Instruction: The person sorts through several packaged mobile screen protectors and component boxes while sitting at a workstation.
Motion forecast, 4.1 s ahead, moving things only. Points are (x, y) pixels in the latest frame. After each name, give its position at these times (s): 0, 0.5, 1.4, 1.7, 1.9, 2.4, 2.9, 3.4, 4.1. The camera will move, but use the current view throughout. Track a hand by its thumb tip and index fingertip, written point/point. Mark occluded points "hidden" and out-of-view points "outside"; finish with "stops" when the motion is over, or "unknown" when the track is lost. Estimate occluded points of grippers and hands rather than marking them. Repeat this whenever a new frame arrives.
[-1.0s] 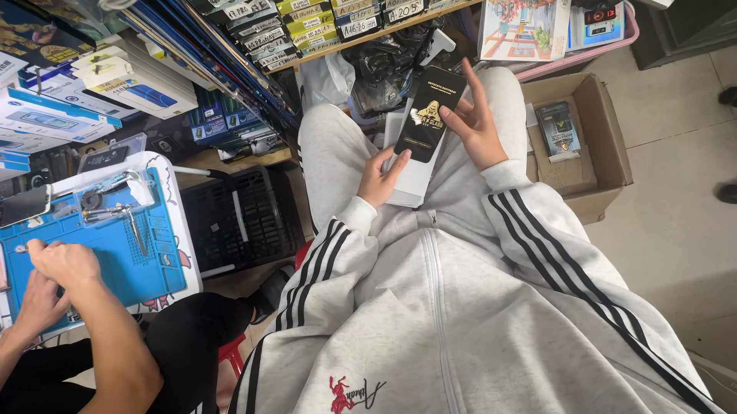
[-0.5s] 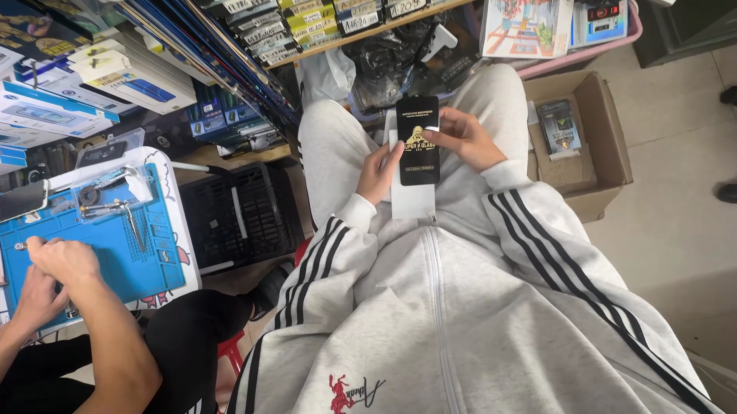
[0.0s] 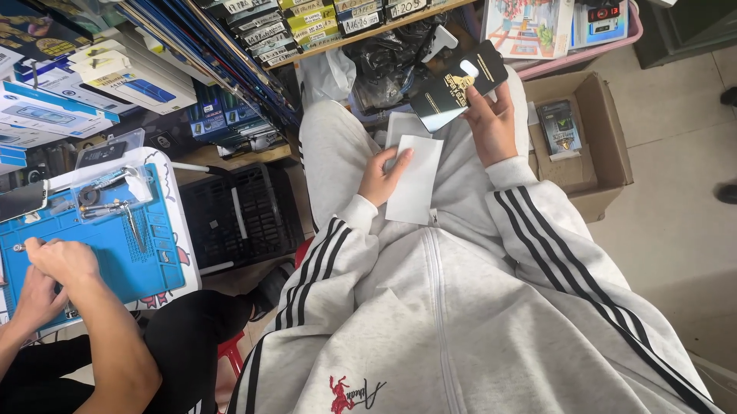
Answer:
black screen protector with gold print: (458, 86) (440, 105) (412, 130) hidden hidden hidden hidden hidden hidden
white translucent sleeve: (413, 179) (411, 178) (406, 178) (405, 171) (415, 137) (420, 124) (559, 60) (559, 170) (524, 106)
stack of white sleeves: (402, 127) (402, 127) (402, 127) (402, 127) (402, 127) (417, 159) (447, 94) stops
left hand: (410, 153)/(415, 158) (403, 148)/(409, 144) (399, 144)/(404, 145) (397, 141)/(403, 144) (410, 146)/(410, 145) (413, 145)/(413, 145) (403, 139)/(411, 145) stops
right hand: (468, 90)/(476, 67) (451, 101)/(455, 78) (421, 143)/(417, 110) (419, 149)/(413, 129) (429, 120)/(428, 99) (429, 117)/(434, 92) (561, 70)/(563, 58) (564, 170)/(567, 181) (530, 112)/(523, 114)

